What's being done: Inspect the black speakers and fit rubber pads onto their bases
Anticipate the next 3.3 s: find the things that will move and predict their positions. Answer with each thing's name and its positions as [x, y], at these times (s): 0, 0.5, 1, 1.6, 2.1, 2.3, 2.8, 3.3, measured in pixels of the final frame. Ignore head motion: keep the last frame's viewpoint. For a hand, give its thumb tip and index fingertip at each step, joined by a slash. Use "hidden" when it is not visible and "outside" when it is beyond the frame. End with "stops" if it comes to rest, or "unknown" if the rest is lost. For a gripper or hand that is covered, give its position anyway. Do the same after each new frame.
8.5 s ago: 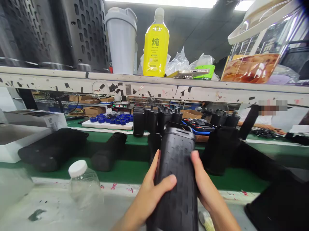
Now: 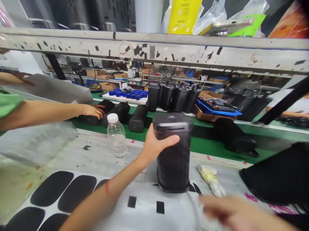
black speaker with slotted grille: [173, 153] [161, 137] [167, 125] [171, 130] [165, 140] [161, 139] stops
white backing sheet with small black squares: [152, 209] [189, 211] [231, 214] [225, 202] stops
left hand: [179, 137]/[167, 122] [165, 131]/[160, 114] [148, 126]/[143, 99] [174, 136]/[171, 112] [165, 144]/[166, 127] [157, 140]/[159, 127] [157, 140]/[158, 128] [162, 142]/[165, 127]

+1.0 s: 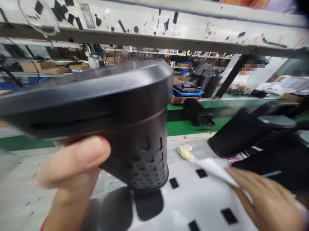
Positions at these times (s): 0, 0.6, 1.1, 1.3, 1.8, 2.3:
black speaker with slotted grille: [123, 125] [126, 133] [131, 142] [128, 141] [129, 143] [128, 144]
white backing sheet with small black squares: [205, 199] [199, 195] stops
left hand: [76, 140]/[75, 94] [129, 142]/[125, 107] [130, 148]/[131, 125] [123, 144]/[124, 126] [123, 144]/[124, 127] [128, 146]/[130, 125]
right hand: [229, 190]/[223, 172] [153, 189]/[165, 171] [155, 186]/[163, 166] [156, 187]/[162, 170] [164, 175]/[164, 168] [166, 177]/[163, 169]

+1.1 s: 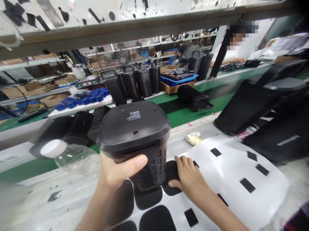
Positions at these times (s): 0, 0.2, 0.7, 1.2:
left hand: [140, 152]/[134, 126] [130, 149]/[127, 129] [131, 148]/[127, 130] [137, 150]/[133, 126]
right hand: [173, 180]/[177, 158] [174, 181]/[176, 162] [179, 167]/[178, 160] [182, 169]/[177, 162]

